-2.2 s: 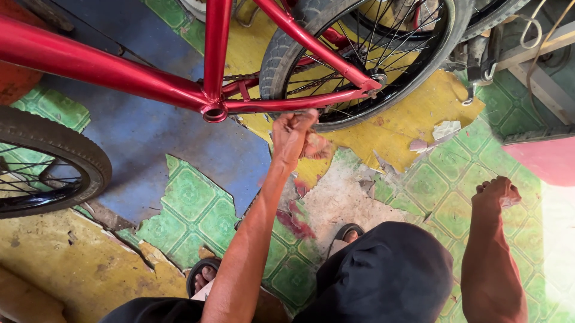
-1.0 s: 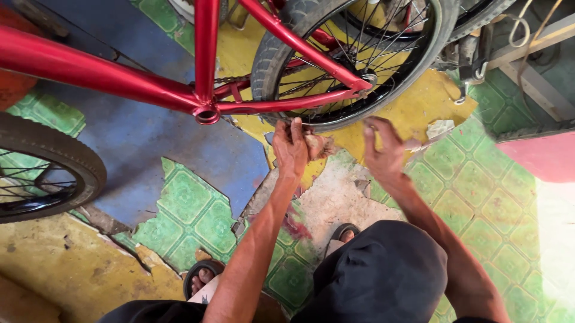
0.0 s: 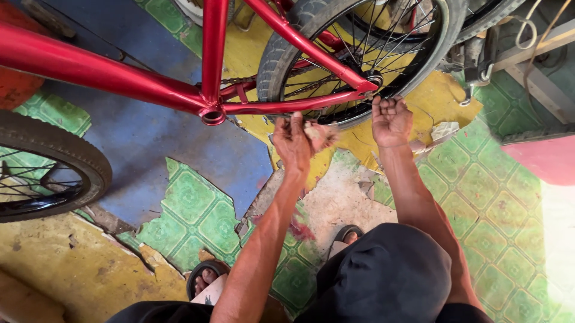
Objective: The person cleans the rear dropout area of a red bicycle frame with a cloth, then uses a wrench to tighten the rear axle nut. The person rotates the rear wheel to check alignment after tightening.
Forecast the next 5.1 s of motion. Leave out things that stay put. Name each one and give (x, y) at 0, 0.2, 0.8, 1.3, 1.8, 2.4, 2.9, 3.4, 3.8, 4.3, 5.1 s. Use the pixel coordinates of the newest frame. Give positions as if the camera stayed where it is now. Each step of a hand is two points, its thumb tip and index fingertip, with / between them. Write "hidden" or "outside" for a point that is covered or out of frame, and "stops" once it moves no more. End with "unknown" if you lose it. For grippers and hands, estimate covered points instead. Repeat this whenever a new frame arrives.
thin brake cable: (341, 111) (343, 110) (340, 112) (347, 116) (338, 116) (332, 109) (319, 109) stops
right hand: (405, 90)/(396, 93) (405, 92)/(397, 96) (402, 103)/(395, 103) (423, 101)/(415, 101) (411, 119)/(403, 115) (339, 133)/(335, 125) (335, 133)/(331, 110) (326, 118)/(327, 113) (328, 112)/(331, 109) stops

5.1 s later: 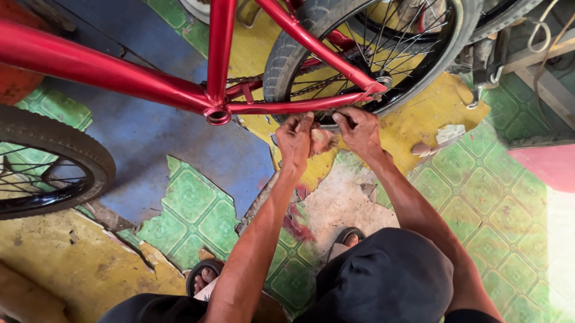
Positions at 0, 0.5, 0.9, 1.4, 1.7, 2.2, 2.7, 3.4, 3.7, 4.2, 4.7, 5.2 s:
crumpled pinkish cloth: (322, 141) (335, 148) (335, 142) (337, 137) (335, 137) (324, 143) (330, 140) (328, 142) (317, 142) (318, 136) (260, 173) (129, 112)
thin brake cable: (325, 111) (346, 118) (349, 123) (350, 112) (349, 112) (346, 113) (349, 112) (346, 112) (340, 113) (334, 118) (326, 124) (318, 130)
left hand: (310, 114)/(312, 126) (333, 122)/(326, 117) (331, 120)/(329, 119) (330, 116)/(326, 122) (328, 115)/(327, 122) (324, 120)/(320, 114) (329, 118)/(327, 123) (323, 115)/(328, 115) (308, 116)/(311, 116) (304, 111)/(309, 112) (262, 142)/(260, 151) (67, 88)/(78, 76)
right hand: (334, 113)/(338, 110) (362, 125)/(368, 112) (358, 134)/(359, 132) (365, 114)/(365, 112) (366, 115)/(366, 113) (365, 118)/(366, 118) (370, 115)/(371, 114) (366, 115)/(364, 113) (366, 117)/(366, 115) (354, 118)/(357, 111) (331, 110)/(337, 105) (332, 110)/(336, 107)

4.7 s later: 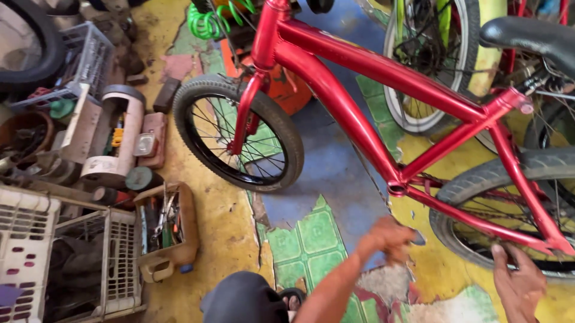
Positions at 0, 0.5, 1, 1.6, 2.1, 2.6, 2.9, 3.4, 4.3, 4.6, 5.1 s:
crumpled pinkish cloth: (398, 255) (351, 161) (350, 157) (349, 157) (348, 161) (364, 177) (367, 179) (373, 187) (358, 167) (357, 164) (360, 173)
thin brake cable: (493, 252) (485, 252) (479, 251) (475, 249) (477, 251) (486, 250) (492, 257) (494, 258) (490, 253) (488, 253) (498, 258)
left hand: (416, 232)/(407, 238) (335, 135)/(340, 131) (342, 130)/(341, 133) (338, 131)/(339, 136) (338, 135)/(339, 139) (349, 151)/(353, 157) (352, 155)/(357, 163) (359, 162)/(365, 172) (342, 142)/(350, 141) (342, 138)/(351, 140) (340, 147)/(354, 152)
right hand: (496, 245)/(503, 245) (498, 246)/(502, 245) (493, 247)/(499, 245) (492, 246)/(501, 245) (489, 243)/(498, 243) (493, 251)/(500, 252) (497, 254)/(499, 251) (502, 255)/(507, 258) (498, 254)/(505, 256) (498, 254)/(503, 257) (499, 255)/(507, 262)

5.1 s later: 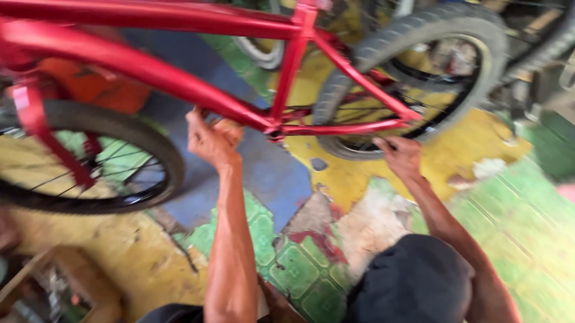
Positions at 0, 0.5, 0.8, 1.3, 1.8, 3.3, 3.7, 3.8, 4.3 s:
crumpled pinkish cloth: (228, 132) (322, 163) (366, 178) (381, 161) (382, 161) (381, 156) (379, 157) stops
thin brake cable: (373, 145) (382, 143) (382, 145) (387, 143) (388, 144) (388, 137) (386, 138) (385, 138) (380, 139)
left hand: (190, 115)/(210, 113) (339, 154)/(332, 163) (368, 153)/(363, 145) (381, 139)/(383, 134) (382, 139)/(383, 136) (381, 137)/(380, 135) (378, 139)/(377, 135) (377, 140)/(376, 137) (373, 139)/(372, 144)
right hand: (376, 141)/(384, 143) (394, 136)/(401, 136) (396, 137)/(400, 136) (393, 141)/(394, 131) (395, 137)/(394, 132) (396, 131)/(398, 136) (393, 130)/(394, 137) (392, 129)/(392, 136) (384, 134)/(382, 141)

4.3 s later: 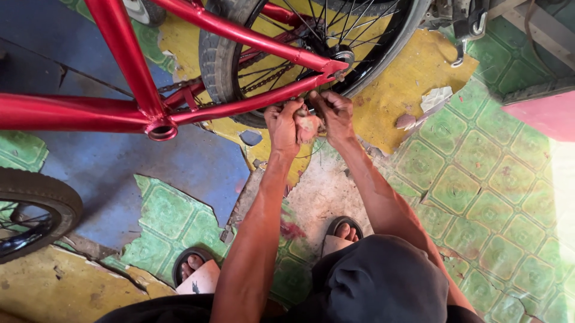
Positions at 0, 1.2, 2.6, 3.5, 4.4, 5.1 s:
crumpled pinkish cloth: (307, 127) (303, 131) (298, 128) (307, 146) hidden hidden
thin brake cable: (307, 99) (312, 98) (313, 93) (313, 109) (331, 88) (331, 88)
left hand: (299, 101)/(299, 107) (301, 103)/(300, 109) (301, 103)/(295, 107) (302, 112)/(302, 111) (343, 109)/(357, 102) (383, 119)/(392, 114)
right hand: (311, 92)/(311, 101) (319, 90)/(316, 87) (324, 83)/(325, 86) (323, 96)/(322, 99) (492, 210)/(479, 206) (533, 166)/(532, 145)

